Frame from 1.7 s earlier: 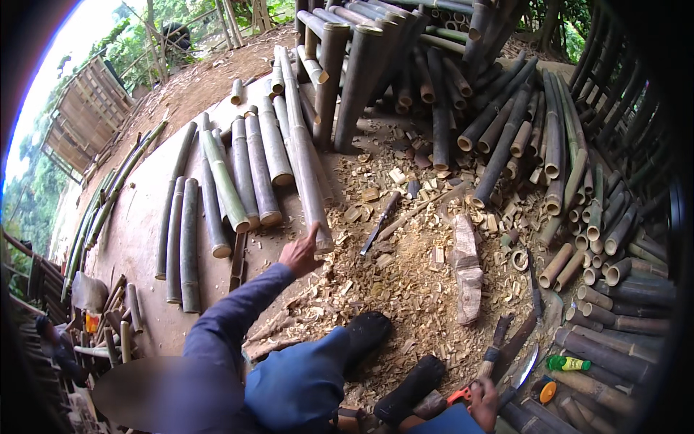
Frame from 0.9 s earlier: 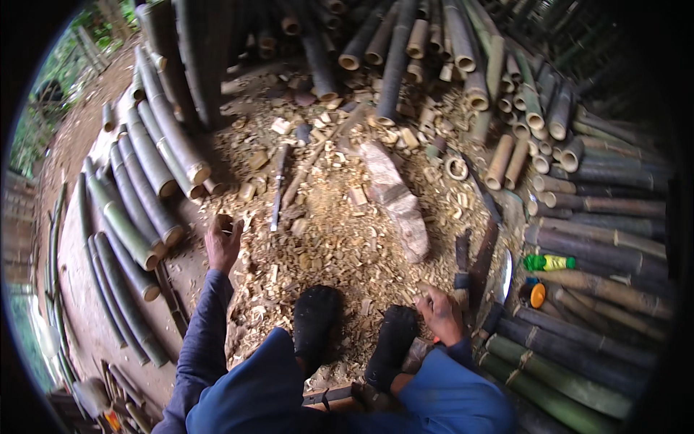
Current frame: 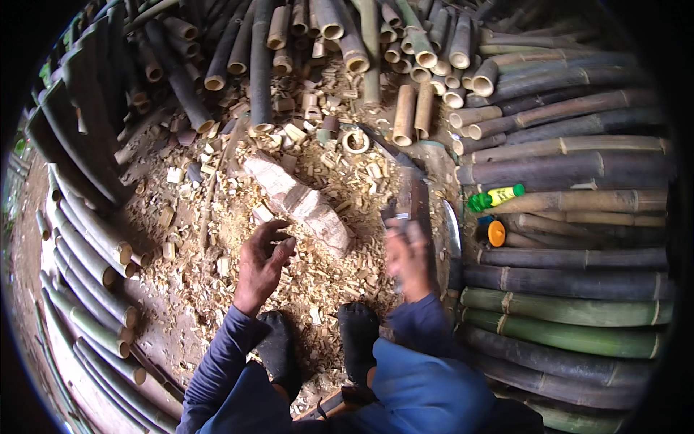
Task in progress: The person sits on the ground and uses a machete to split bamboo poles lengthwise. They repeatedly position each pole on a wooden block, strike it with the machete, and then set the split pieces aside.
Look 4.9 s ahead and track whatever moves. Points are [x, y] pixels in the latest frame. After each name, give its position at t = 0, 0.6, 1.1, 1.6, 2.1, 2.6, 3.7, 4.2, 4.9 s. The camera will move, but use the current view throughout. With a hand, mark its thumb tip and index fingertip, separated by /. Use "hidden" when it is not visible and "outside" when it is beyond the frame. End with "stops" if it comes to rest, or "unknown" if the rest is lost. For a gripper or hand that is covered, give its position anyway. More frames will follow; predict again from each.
machete: [453, 244] [453, 244] [453, 244] [453, 244] [453, 244] [453, 244] [461, 249] [366, 164] [365, 161]
pale wooden block: [298, 203] [298, 203] [318, 228] stops
thin dark knife: [399, 255] [444, 200] stops
left hand: [299, 247]/[293, 229] [270, 246]/[268, 245] [249, 381]/[250, 388] [264, 400]/[266, 405] [256, 407]/[257, 412] [250, 379]/[250, 383] [295, 302]/[284, 289] [289, 294]/[278, 288] [209, 140]/[206, 144]
right hand: [396, 233]/[401, 218] [364, 215]/[390, 186] [338, 261]/[355, 248] [425, 328]/[432, 327] [403, 355]/[411, 355] [405, 350]/[411, 349] [452, 290]/[458, 289] [367, 206]/[372, 206] [327, 269]/[351, 239]

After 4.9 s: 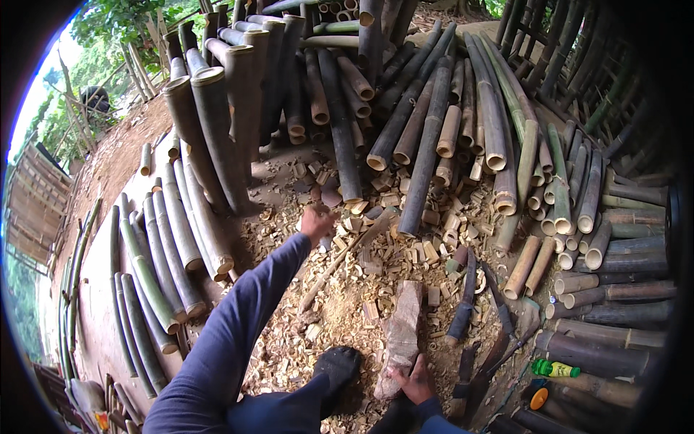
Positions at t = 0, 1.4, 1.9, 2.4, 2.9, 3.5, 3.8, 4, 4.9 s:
dark grey bamboo pole: [340, 128] [334, 276] [328, 305] [312, 292] [330, 309] [327, 299] stops
machete: [466, 298] [466, 298] [466, 298] [466, 298] [465, 296] [450, 325] [445, 347] [412, 339] [414, 342]
pale wooden block: [401, 339] [417, 347] [403, 343] [407, 349] [398, 352] stops
left hand: [336, 214]/[332, 215] [333, 261]/[339, 260] [333, 304]/[341, 300] [296, 279]/[307, 277] [339, 331]/[353, 304] [332, 312]/[349, 302] [338, 310]/[344, 303] stops
right hand: [389, 372]/[420, 354] [385, 391]/[416, 371] [376, 382]/[401, 364] [371, 381]/[405, 373] [454, 320]/[474, 308] [438, 367]/[454, 352] [435, 388]/[454, 368] [424, 379]/[437, 369] [426, 379]/[442, 363]

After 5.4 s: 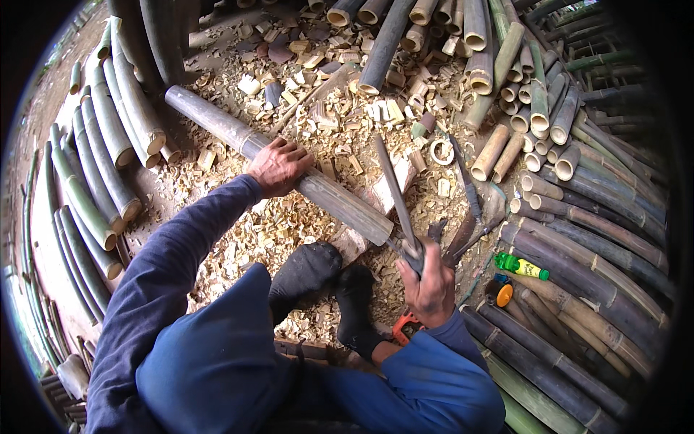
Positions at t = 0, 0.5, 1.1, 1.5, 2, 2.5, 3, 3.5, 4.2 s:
dark grey bamboo pole: [280, 164] [285, 162] [276, 165] [281, 164] [291, 152] [293, 159] [290, 159] stops
machete: [400, 204] [390, 219] [404, 200] [401, 200] [395, 225] [391, 214] [394, 196] [403, 189] [393, 200]
left hand: [299, 175]/[306, 161] [303, 174]/[307, 162] [302, 174]/[310, 162] [291, 191]/[306, 172] [314, 168]/[313, 163] [312, 171]/[318, 163] [312, 170]/[318, 160] [292, 182]/[311, 162] [308, 178]/[316, 163]
right hand: [400, 260]/[416, 243] [403, 256]/[415, 244] [408, 256]/[424, 237] [404, 251]/[419, 236] [402, 256]/[416, 248] [402, 250]/[417, 240] [407, 247]/[421, 236] [405, 250]/[420, 242] [403, 255]/[418, 243]

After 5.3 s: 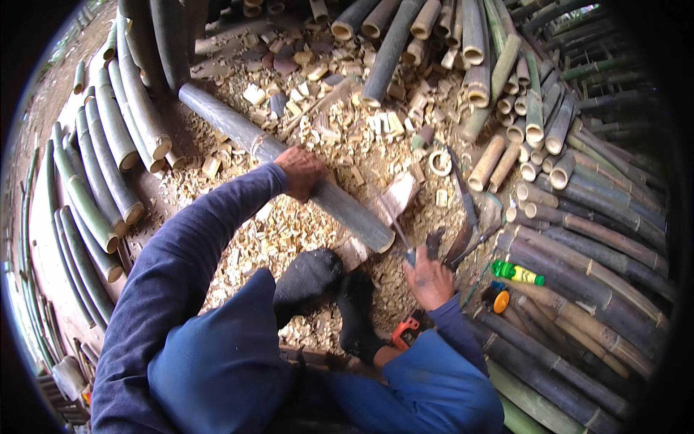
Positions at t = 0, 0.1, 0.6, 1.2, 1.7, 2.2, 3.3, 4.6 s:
machete: [396, 225] [387, 203] [410, 225] [388, 213] [390, 202] [401, 227] [398, 196] [415, 209]

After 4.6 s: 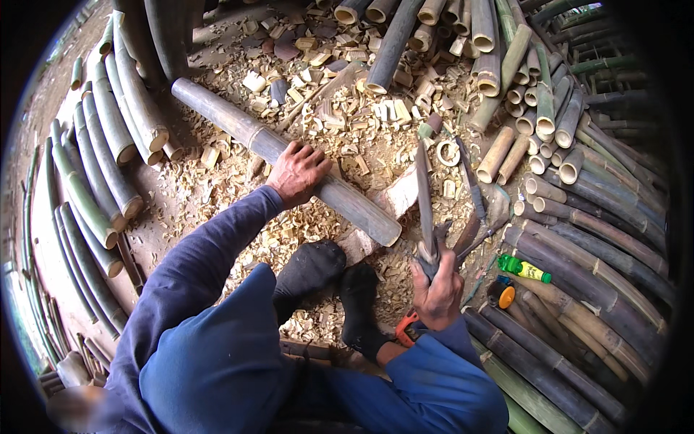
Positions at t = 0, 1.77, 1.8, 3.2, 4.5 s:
machete: [425, 204] [475, 240] [469, 237] [398, 224] [412, 200]
left hand: [317, 179]/[323, 164] [277, 165]/[300, 151] [272, 165]/[294, 152] [288, 174]/[306, 166] [309, 160]/[321, 146]
right hand: [411, 261]/[427, 245] [449, 264]/[445, 262] [442, 264]/[439, 263] [405, 259]/[422, 248] [409, 259]/[425, 248]

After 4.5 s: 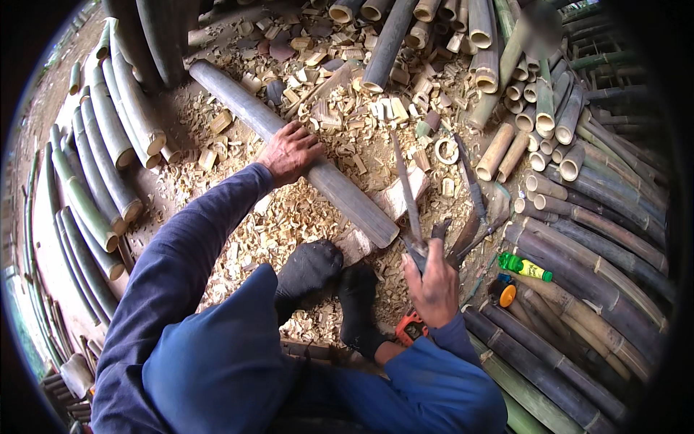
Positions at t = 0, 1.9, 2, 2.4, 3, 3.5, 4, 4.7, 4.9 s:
machete: [410, 201] [402, 214] [400, 207] [396, 204] [432, 199] [415, 229] [408, 232] [425, 224] [397, 207]
left hand: [307, 161]/[319, 147] [310, 173]/[323, 156] [306, 174]/[318, 157] [311, 168]/[318, 155] [301, 179]/[317, 164] [313, 171]/[319, 160] [314, 170]/[319, 159] [312, 172]/[318, 157] [306, 190]/[322, 164]

